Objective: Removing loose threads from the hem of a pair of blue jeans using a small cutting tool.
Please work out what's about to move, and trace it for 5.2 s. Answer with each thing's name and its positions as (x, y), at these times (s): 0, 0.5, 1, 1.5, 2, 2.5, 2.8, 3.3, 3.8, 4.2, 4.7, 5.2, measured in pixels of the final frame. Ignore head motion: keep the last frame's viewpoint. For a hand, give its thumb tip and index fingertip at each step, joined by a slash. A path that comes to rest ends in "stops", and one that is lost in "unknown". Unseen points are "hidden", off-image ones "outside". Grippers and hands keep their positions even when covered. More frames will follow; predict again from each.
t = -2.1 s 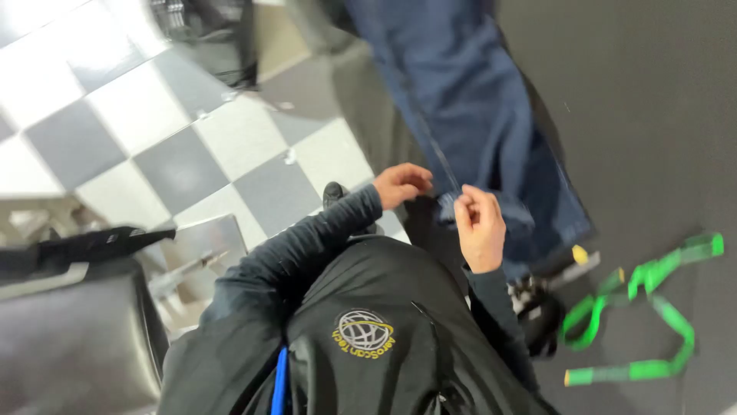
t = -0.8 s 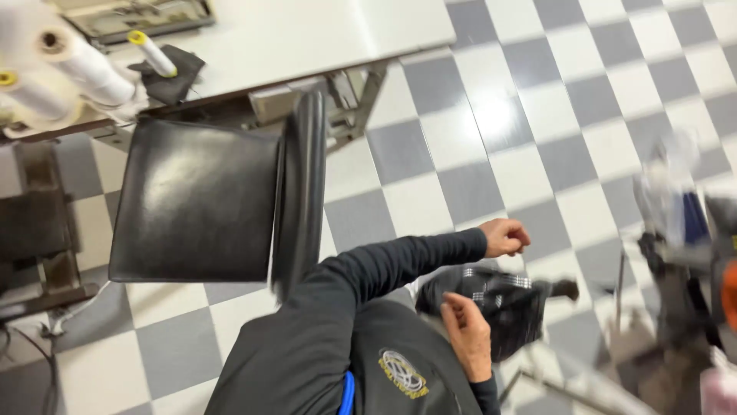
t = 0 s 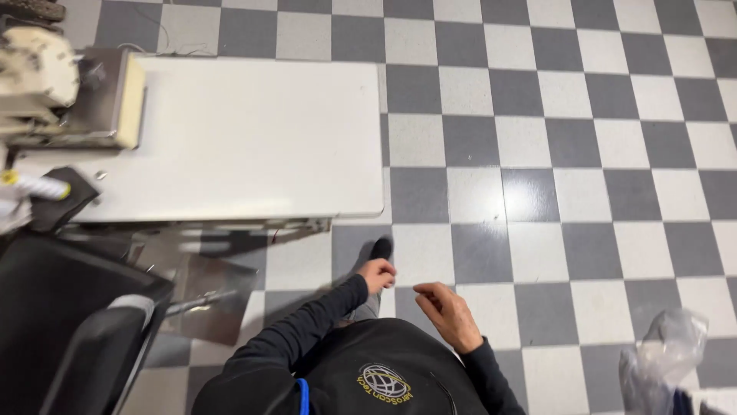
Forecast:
left hand: (389, 272)/(393, 271) (457, 140)/(459, 141) (456, 62)/(457, 62) outside outside outside outside outside outside outside outside outside
right hand: (422, 298)/(420, 287) (500, 179)/(501, 180) (528, 103)/(529, 105) outside outside outside outside outside outside outside outside outside

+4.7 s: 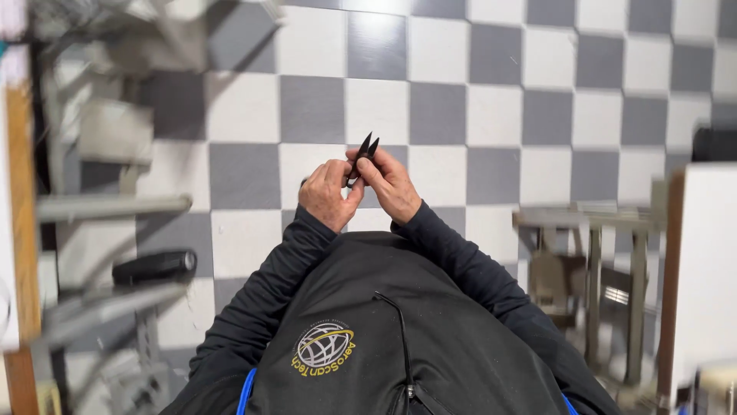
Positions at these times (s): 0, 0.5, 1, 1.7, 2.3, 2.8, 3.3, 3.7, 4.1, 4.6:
small black thread snips: (362, 160) (529, 76) (690, 125) outside hidden hidden hidden hidden hidden hidden
left hand: (359, 178)/(348, 173) (522, 69)/(526, 68) (686, 118)/(682, 126) outside outside outside outside outside outside outside
right hand: (362, 161)/(349, 155) (530, 81)/(518, 84) (694, 125)/(679, 121) outside outside outside outside/(724, 328) outside/(733, 338) outside outside

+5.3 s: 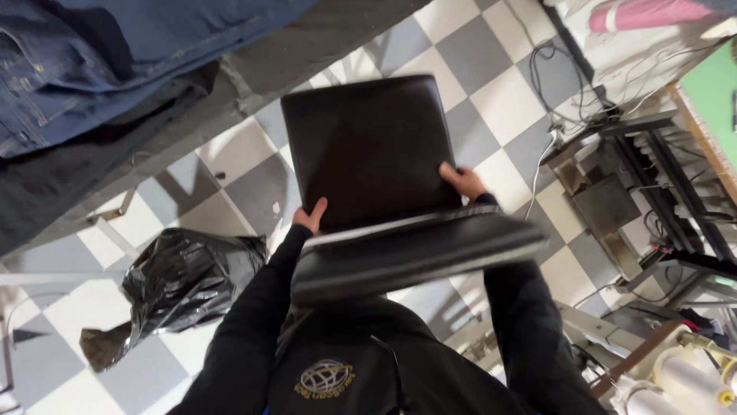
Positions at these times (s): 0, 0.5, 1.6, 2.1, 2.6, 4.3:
black leather chair: (386, 190) (418, 194) (442, 170) hidden hidden (391, 36)
left hand: (325, 200)/(317, 207) (361, 217)/(346, 231) (227, 213)/(231, 208) (161, 157)/(161, 150) (112, 119)/(79, 108) (81, 78)/(71, 89)
right hand: (443, 167)/(454, 171) (573, 137)/(565, 155) (570, 56)/(578, 60) unknown

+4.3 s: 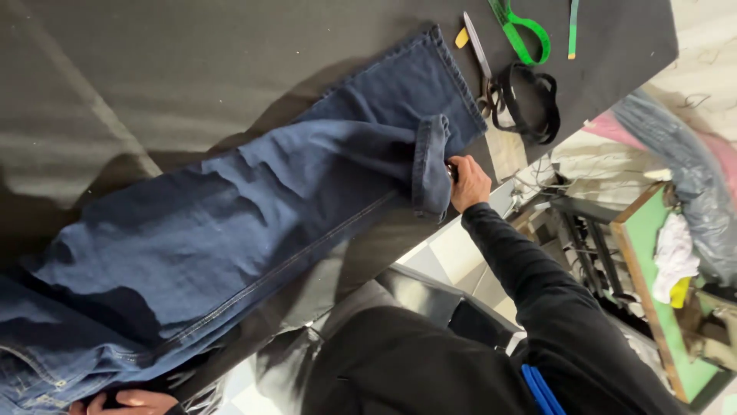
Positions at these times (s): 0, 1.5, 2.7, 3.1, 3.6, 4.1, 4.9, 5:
blue jeans: (225, 231) (269, 182) (309, 208) (307, 180) (313, 188) (322, 196) stops
small black thread snips: (453, 172) (459, 175) (366, 271) (338, 260) (385, 347) (385, 324) (390, 326) (390, 327)
left hand: (120, 391)/(100, 390) (412, 188)/(412, 184) (344, 353)/(353, 356) (359, 314)/(360, 310) (355, 315)/(363, 306) (361, 323)/(368, 315) (373, 313)/(374, 309) (374, 312)/(374, 309)
right hand: (450, 171)/(451, 162) (452, 175)/(447, 171) (356, 289)/(355, 280) (331, 271)/(324, 265) (391, 347)/(377, 345) (391, 326)/(385, 322) (391, 330)/(387, 325) (391, 331)/(387, 327)

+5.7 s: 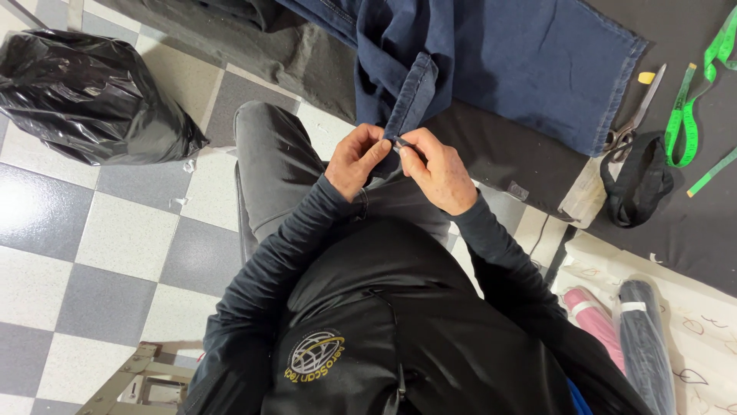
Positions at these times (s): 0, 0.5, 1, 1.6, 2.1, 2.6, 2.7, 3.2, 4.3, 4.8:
blue jeans: (438, 48) (447, 48) (447, 52) (442, 58) (440, 60) (440, 59) (439, 57) (437, 61) (446, 62) (445, 60)
small black thread snips: (403, 143) (419, 146) (422, 151) (407, 152) (407, 155) hidden hidden hidden (430, 156) (424, 159)
left hand: (387, 143)/(388, 143) (398, 143)/(399, 141) (401, 153)/(403, 151) (384, 153)/(388, 153) (389, 156)/(390, 153) (389, 153)/(404, 126) (392, 162)/(405, 132) (404, 174)/(418, 159) (405, 153)/(409, 150) (400, 152)/(406, 154)
right hand: (403, 152)/(402, 144) (417, 152)/(419, 141) (419, 158)/(419, 150) (401, 160)/(403, 153) (402, 162)/(405, 151) (401, 150)/(398, 149) (401, 150)/(397, 153) (412, 160)/(408, 146) (429, 163)/(430, 158) (426, 167)/(427, 162)

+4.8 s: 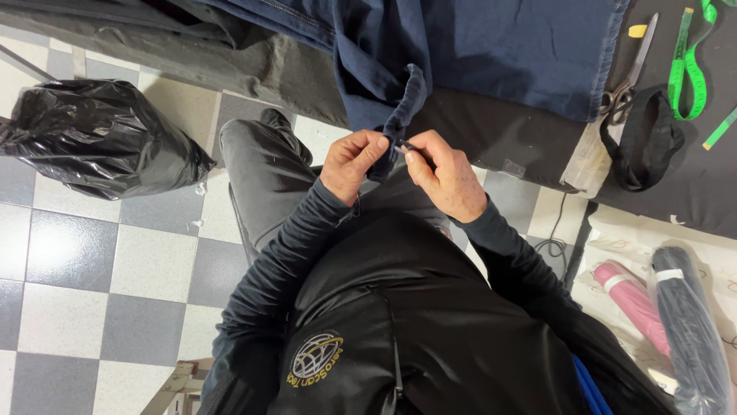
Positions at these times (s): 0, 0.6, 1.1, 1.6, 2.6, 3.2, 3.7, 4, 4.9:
blue jeans: (415, 46) (418, 48) (417, 46) (411, 16) stops
small black thread snips: (407, 148) (404, 149) (397, 147) (395, 118) (398, 88) (399, 92) (393, 101) (391, 98) (402, 99)
left hand: (384, 144)/(391, 146) (389, 157)/(387, 159) (384, 156)/(380, 156) (386, 82)/(389, 96) (372, 82)/(376, 82) (378, 97)/(379, 98) (375, 107)/(372, 109) (380, 112)/(373, 101) (387, 113)/(388, 100)
right hand: (409, 154)/(410, 150) (404, 157)/(405, 155) (395, 155)/(396, 150) (392, 129)/(396, 118) (394, 93)/(394, 86) (395, 97)/(399, 90) (390, 104)/(392, 96) (388, 101)/(390, 91) (398, 105)/(401, 101)

